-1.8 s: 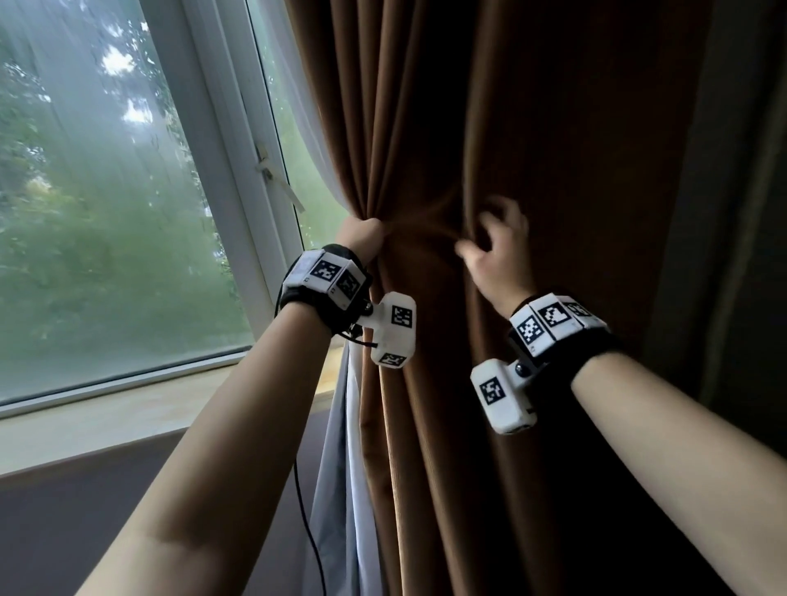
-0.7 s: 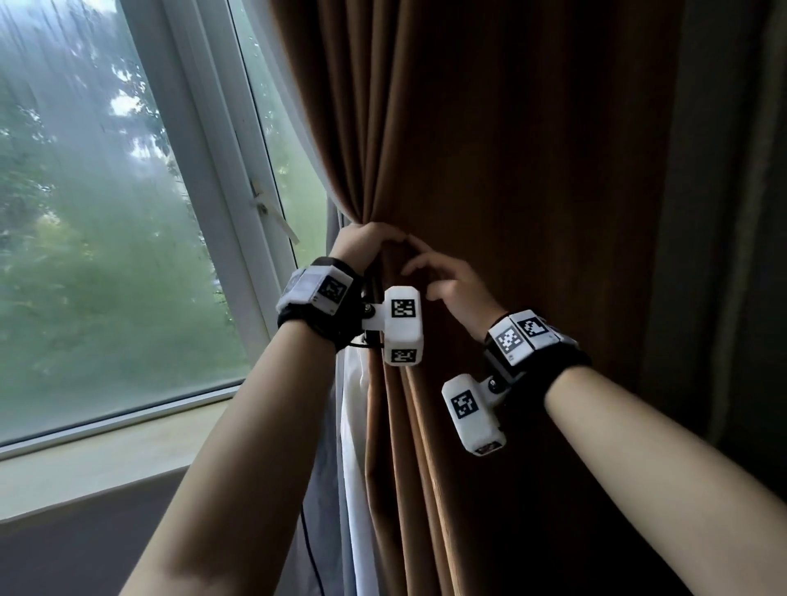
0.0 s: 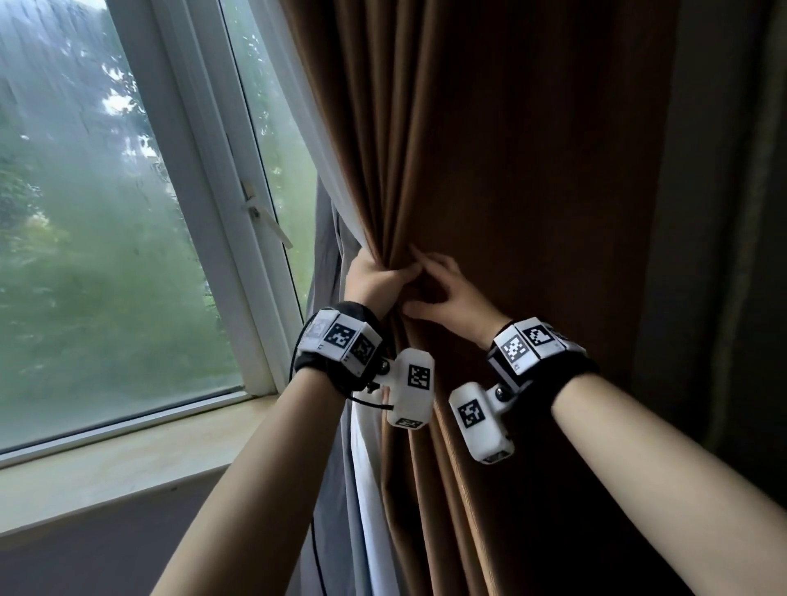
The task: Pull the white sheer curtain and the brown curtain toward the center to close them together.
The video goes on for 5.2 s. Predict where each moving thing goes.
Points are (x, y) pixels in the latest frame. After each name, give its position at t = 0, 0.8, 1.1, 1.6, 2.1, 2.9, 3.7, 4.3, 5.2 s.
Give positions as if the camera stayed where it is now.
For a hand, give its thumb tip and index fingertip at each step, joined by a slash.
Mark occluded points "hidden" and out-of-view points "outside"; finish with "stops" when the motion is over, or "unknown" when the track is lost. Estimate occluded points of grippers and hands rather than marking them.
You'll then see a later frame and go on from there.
brown curtain: (449, 258) (494, 273) (483, 272) (462, 276) (436, 282) (435, 264) (420, 272) (396, 271) (393, 287)
white sheer curtain: (350, 234) (344, 242) (344, 241) (342, 239) (342, 245) (358, 237) (323, 239) (323, 239) (323, 251)
left hand: (416, 267)/(405, 250) (399, 265)/(376, 244) (398, 266)/(376, 245) (398, 265)/(377, 244) (413, 271)/(389, 243) (464, 246)/(398, 241) (367, 255)/(356, 243) (406, 257)/(377, 241) (380, 274)/(360, 263)
right hand: (405, 306)/(412, 249) (585, 274)/(650, 270) (581, 281)/(592, 283) (523, 300)/(526, 277) (454, 300)/(453, 272) (405, 328)/(398, 309) (460, 311)/(462, 296) (417, 321)/(409, 295) (463, 363)/(465, 364)

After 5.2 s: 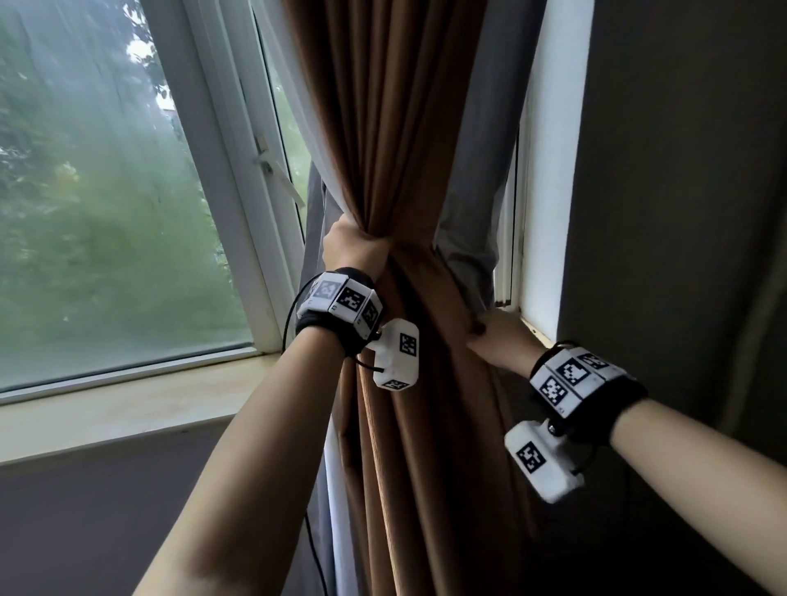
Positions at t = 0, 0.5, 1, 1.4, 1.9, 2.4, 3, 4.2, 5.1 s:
brown curtain: (400, 252) (407, 246) (399, 240) (418, 235) (411, 232) (400, 225) (410, 219) (425, 218) (432, 229)
white sheer curtain: (330, 209) (334, 203) (327, 200) (328, 202) (329, 197) (339, 207) (347, 214) (356, 236) (391, 214)
left hand: (387, 236)/(367, 224) (393, 238)/(375, 225) (392, 235)/(370, 223) (386, 234)/(370, 226) (397, 238)/(384, 225) (407, 288)/(412, 265) (389, 271)/(382, 225) (330, 240)/(298, 236) (462, 255)/(427, 234)
right hand: (466, 335)/(469, 336) (472, 288)/(485, 269) (454, 233)/(458, 227) (464, 237)/(451, 240) (421, 229)/(417, 229) (359, 223)/(383, 210) (381, 216)/(408, 215) (398, 219)/(423, 219) (395, 221)/(416, 222)

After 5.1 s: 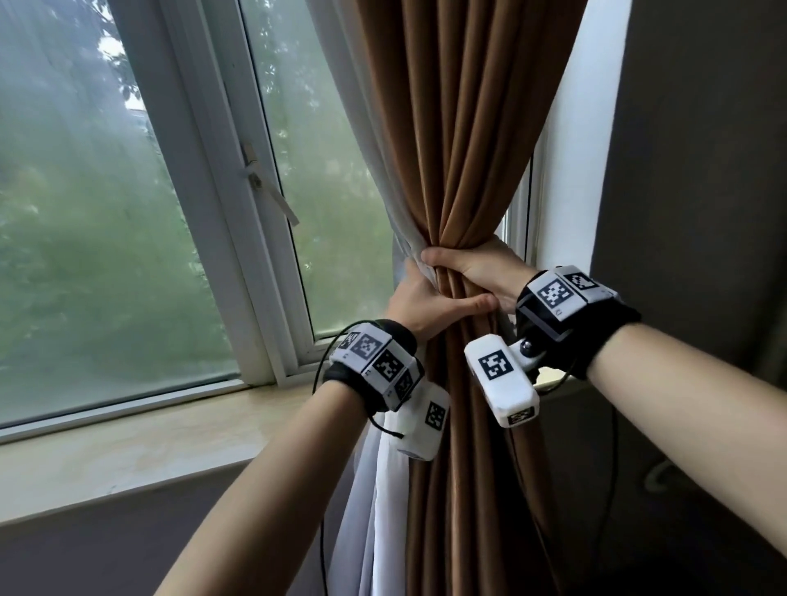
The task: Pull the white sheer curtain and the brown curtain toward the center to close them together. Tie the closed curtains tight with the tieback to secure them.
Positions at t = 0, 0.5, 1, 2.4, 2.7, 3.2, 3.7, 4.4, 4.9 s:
brown curtain: (457, 258) (454, 266) (437, 278) stops
white sheer curtain: (408, 240) (393, 246) (389, 247) (379, 245) (383, 250) (383, 254) (379, 262) (376, 258) (390, 257)
brown fabric tieback: hidden hidden (508, 367) (523, 296) (511, 308) (493, 308) (491, 319) (513, 334) (486, 353)
left hand: (498, 292)/(447, 260) (471, 284)/(436, 258) (462, 283)/(431, 268) (458, 288)/(432, 267) (465, 290)/(437, 267) (468, 287)/(440, 255) (463, 294)/(436, 260) (451, 284)/(423, 257) (456, 294)/(453, 269)
right hand: (416, 250)/(436, 248) (441, 256)/(429, 264) (491, 338)/(499, 337) (556, 267)/(573, 272) (542, 284)/(534, 286) (492, 264)/(485, 273) (505, 257)/(504, 259) (525, 269)/(465, 281) (431, 308)/(424, 278)

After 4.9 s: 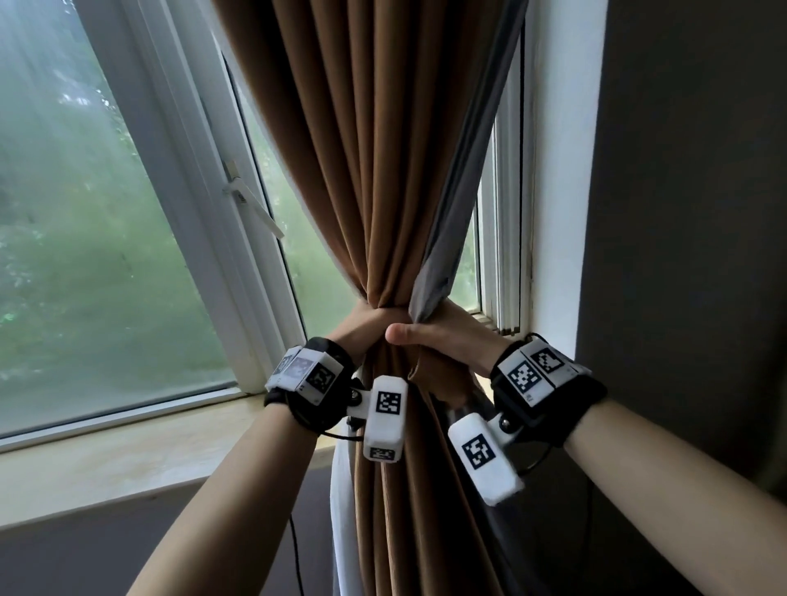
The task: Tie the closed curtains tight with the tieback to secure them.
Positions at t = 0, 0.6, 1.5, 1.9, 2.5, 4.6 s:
brown curtain: (393, 295) (407, 281) (450, 274) (445, 277) (444, 270) (490, 263)
white sheer curtain: (347, 276) (359, 252) (406, 283) (401, 285) (404, 274) (429, 283)
brown fabric tieback: (443, 375) (431, 356) (464, 341) (467, 348) (467, 333) (500, 336)
left hand: (418, 312)/(417, 285) (398, 276)/(431, 284) (388, 300)/(405, 306) (434, 299)/(421, 287) (460, 338)/(449, 308) (411, 276)/(442, 280)
right hand: (376, 333)/(388, 295) (391, 308)/(412, 289) (419, 304)/(426, 282) (413, 306)/(421, 293) (409, 298)/(426, 287) (442, 301)/(457, 280)

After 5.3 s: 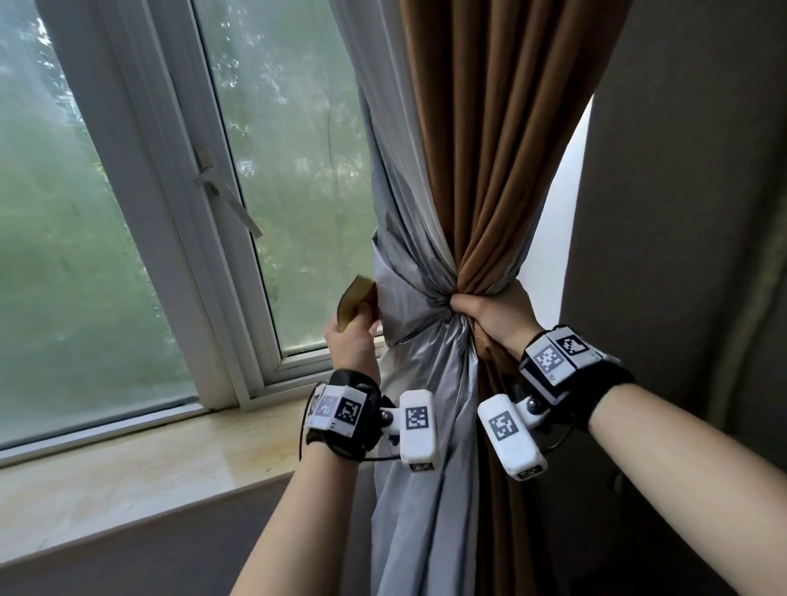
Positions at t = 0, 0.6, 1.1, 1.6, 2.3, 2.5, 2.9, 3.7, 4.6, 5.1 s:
brown curtain: (486, 276) (459, 296) (474, 283) (470, 290) (475, 306) (489, 294) (502, 273) (473, 283) (473, 272) (451, 305)
white sheer curtain: (421, 301) (414, 295) (416, 296) (409, 285) (419, 303) (425, 286) (434, 292) (414, 280) (419, 265) (399, 274)
brown fabric tieback: (359, 301) (479, 372) (387, 311) (503, 361) (514, 384) (478, 361) (407, 314) (397, 319) (430, 320) (477, 372)
left hand: (370, 306)/(372, 296) (422, 321)/(420, 302) (375, 315)/(386, 312) (417, 323)/(423, 326) (462, 349)/(437, 321) (461, 340)/(451, 311) (416, 325)/(399, 324) (397, 307)/(402, 311) (455, 325)/(451, 308) (449, 326)/(441, 301)
right hand: (448, 297)/(461, 283) (404, 317)/(451, 291) (431, 298)/(458, 281) (420, 316)/(451, 321) (433, 341)/(443, 315) (412, 319)/(479, 294) (447, 279)/(502, 272) (415, 303)/(494, 273) (414, 293)/(450, 296) (444, 341)/(440, 316)

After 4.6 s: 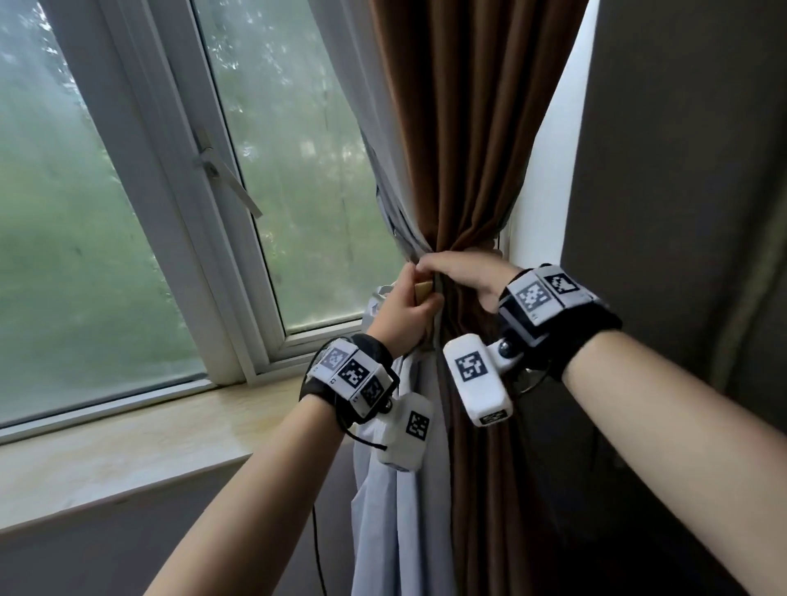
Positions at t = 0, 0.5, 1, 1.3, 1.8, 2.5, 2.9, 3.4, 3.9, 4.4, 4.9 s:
brown curtain: (465, 246) (441, 277) (445, 269) (452, 258) (444, 260) (432, 270) (440, 268) (437, 271) (434, 266) (431, 267) (420, 266)
white sheer curtain: (412, 240) (390, 247) (405, 269) (411, 265) (401, 248) (401, 246) (402, 248) (398, 249) (397, 254) (394, 256) (379, 250)
brown fabric tieback: (422, 291) (466, 340) (456, 334) (408, 304) (457, 324) (474, 322) (459, 320) (452, 320) (448, 320) (434, 318) (421, 299)
left hand: (445, 296)/(442, 279) (439, 297)/(432, 273) (404, 292)/(406, 293) (428, 308)/(432, 296) (455, 289)/(424, 285) (427, 284)/(422, 278) (427, 284)/(420, 279) (428, 295)/(426, 283) (428, 292)/(414, 293) (405, 292)/(398, 297) (425, 294)/(420, 297)
right hand: (406, 265)/(444, 271) (434, 312)/(431, 287) (427, 267)/(451, 261) (430, 256)/(450, 262) (448, 271)/(449, 278) (492, 308)/(495, 306) (471, 337)/(453, 293) (454, 313)/(456, 307) (419, 299)/(441, 283) (413, 304)/(433, 281) (404, 278)/(424, 285)

